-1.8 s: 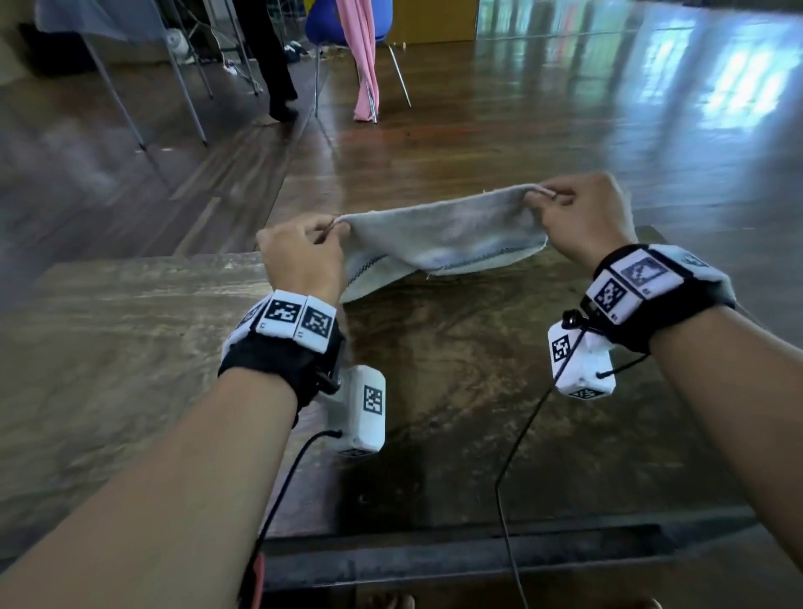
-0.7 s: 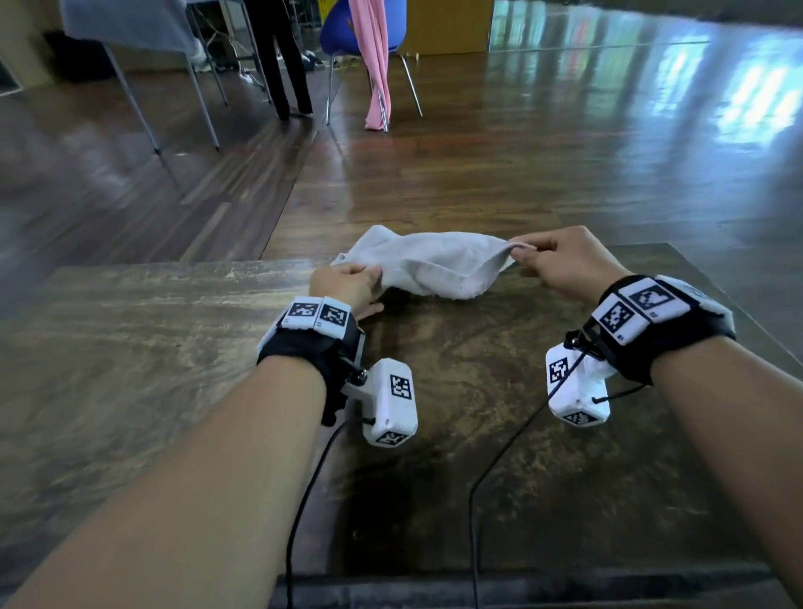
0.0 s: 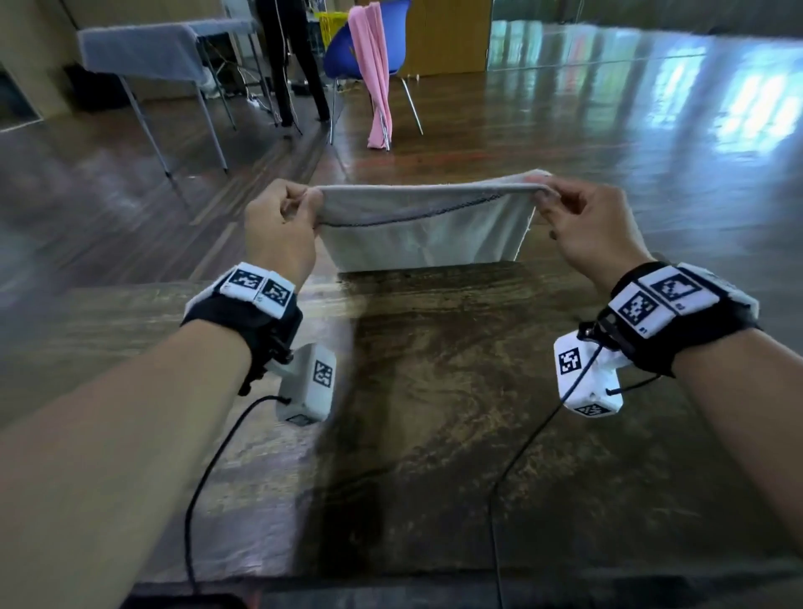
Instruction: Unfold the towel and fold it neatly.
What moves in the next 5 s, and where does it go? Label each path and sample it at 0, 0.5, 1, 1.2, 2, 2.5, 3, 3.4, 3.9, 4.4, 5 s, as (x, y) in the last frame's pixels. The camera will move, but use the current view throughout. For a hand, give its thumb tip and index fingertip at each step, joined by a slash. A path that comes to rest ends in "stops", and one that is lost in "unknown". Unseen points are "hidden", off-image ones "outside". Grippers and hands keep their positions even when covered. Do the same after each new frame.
light grey towel with checkered stripe: (429, 226) (437, 323) outside outside (491, 448) (491, 447) (486, 431) (484, 442) (487, 452) (497, 423) (519, 263)
left hand: (319, 195)/(319, 205) (276, 343)/(288, 348) outside outside (384, 330)/(375, 339) (404, 351)/(395, 353) (373, 326)/(362, 325) (352, 340)/(351, 341) (351, 362)/(356, 361) (357, 296)/(359, 307) (336, 240)/(334, 232)
right hand: (530, 190)/(517, 178) (625, 316)/(620, 338) outside outside (578, 319)/(576, 331) (538, 324)/(550, 332) (598, 294)/(604, 297) (603, 332)/(602, 332) (601, 346)/(590, 351) (638, 287)/(627, 290) (734, 241)/(722, 234)

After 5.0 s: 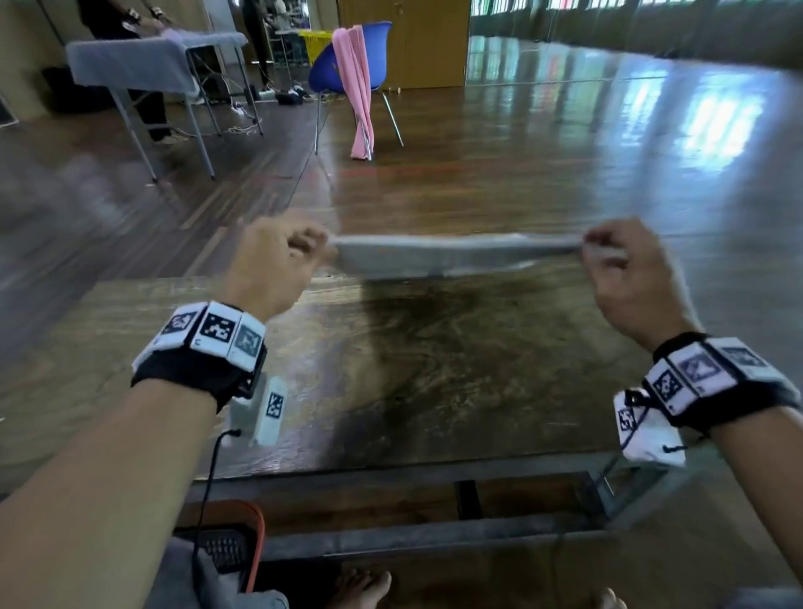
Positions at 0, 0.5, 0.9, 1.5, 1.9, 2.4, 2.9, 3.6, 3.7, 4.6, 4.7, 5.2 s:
light grey towel with checkered stripe: (452, 255) (457, 378) (453, 348) (447, 354) (456, 237) (444, 332) (445, 331) (448, 331) stops
left hand: (331, 239)/(328, 234) (344, 398)/(343, 400) (357, 311)/(357, 318) (363, 320)/(361, 323) (343, 248)/(343, 239) (353, 347)/(325, 357) (353, 316)/(347, 329) (355, 329)/(347, 339) (369, 336)/(348, 344) (372, 336)/(364, 335) (374, 339)/(368, 332) (360, 350)/(357, 342)
right hand: (584, 241)/(577, 237) (578, 388)/(574, 396) (542, 307)/(544, 313) (524, 314)/(523, 320) (574, 236)/(573, 225) (543, 349)/(562, 368) (544, 316)/(555, 330) (547, 320)/(563, 344) (545, 319)/(569, 348) (542, 329)/(551, 327) (542, 326)/(550, 326) (551, 335)/(559, 343)

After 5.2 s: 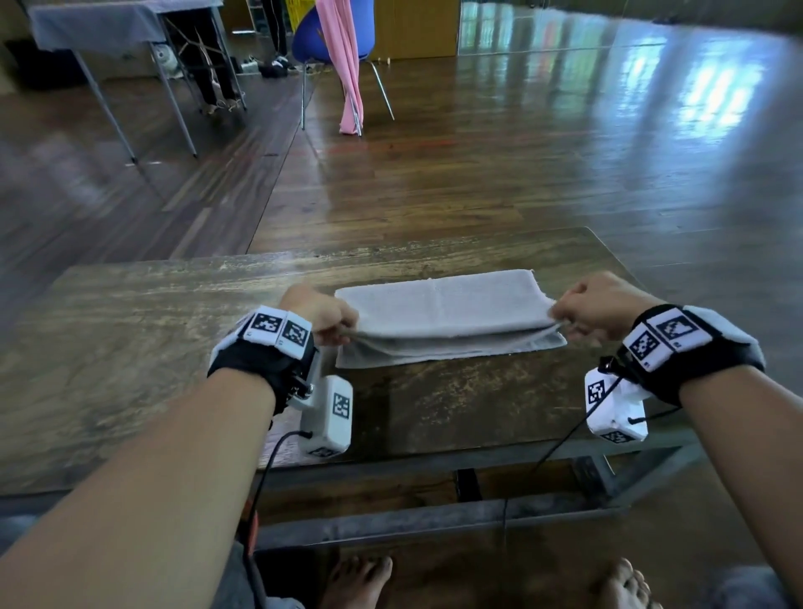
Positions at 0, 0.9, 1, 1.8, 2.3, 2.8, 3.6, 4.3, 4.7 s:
light grey towel with checkered stripe: (447, 318) (448, 320) (446, 321) (450, 357) (450, 358) (455, 357) (448, 349) (458, 333) (464, 315)
left hand: (351, 334)/(347, 326) (364, 330)/(356, 310) (394, 334)/(393, 316) (442, 392)/(432, 330) (419, 401)/(392, 317) (419, 401)/(392, 316) (396, 366)/(383, 351) (418, 381)/(418, 369) (441, 325)/(417, 323)
right hand: (555, 314)/(564, 322) (536, 322)/(543, 303) (495, 318)/(492, 300) (446, 392)/(442, 329) (476, 395)/(495, 313) (495, 388)/(537, 305) (480, 355)/(478, 322) (529, 399)/(480, 351) (488, 362)/(497, 358)

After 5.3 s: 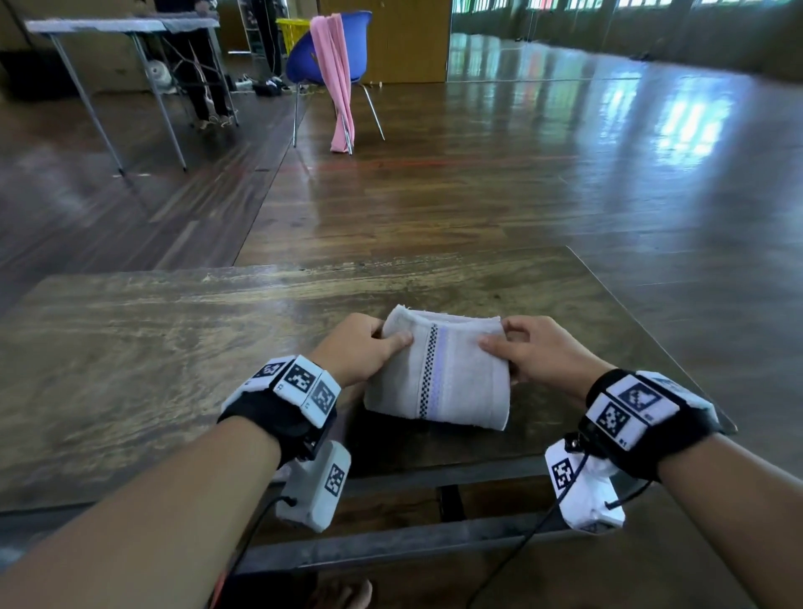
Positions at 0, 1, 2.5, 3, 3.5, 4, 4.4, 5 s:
light grey towel with checkered stripe: (442, 369) (445, 357) (424, 357) (425, 354) (433, 358) (432, 368) stops
left hand: (410, 334)/(387, 359) (404, 327)/(389, 334) (477, 362)/(462, 364) (499, 371)/(482, 375) (420, 356)/(410, 326) (431, 371)/(414, 330) (434, 374)/(410, 329) (425, 385)/(391, 326)
right hand: (477, 340)/(480, 339) (487, 317)/(496, 333) (484, 395)/(481, 388) (491, 366)/(484, 381) (475, 354)/(472, 329) (414, 357)/(439, 321) (437, 357)/(464, 323) (458, 355)/(483, 327)

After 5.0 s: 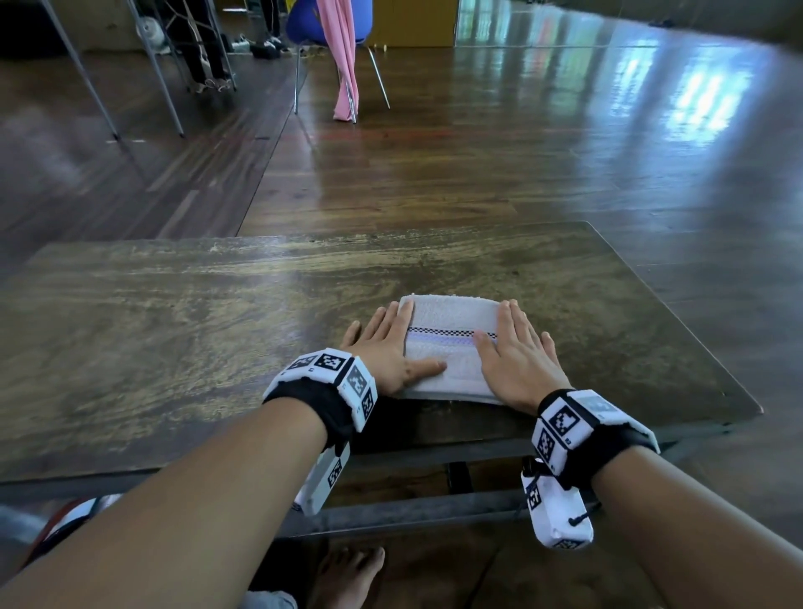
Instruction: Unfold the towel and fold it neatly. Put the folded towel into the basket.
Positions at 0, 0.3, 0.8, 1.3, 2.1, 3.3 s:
light grey towel with checkered stripe: (452, 347) (451, 345) (455, 318) outside outside outside
left hand: (445, 361)/(409, 300) (451, 354)/(390, 287) (460, 295)/(449, 286) outside outside outside
right hand: (478, 331)/(503, 303) (481, 331)/(507, 304) (490, 278)/(525, 287) outside (103, 595)/(129, 537) outside

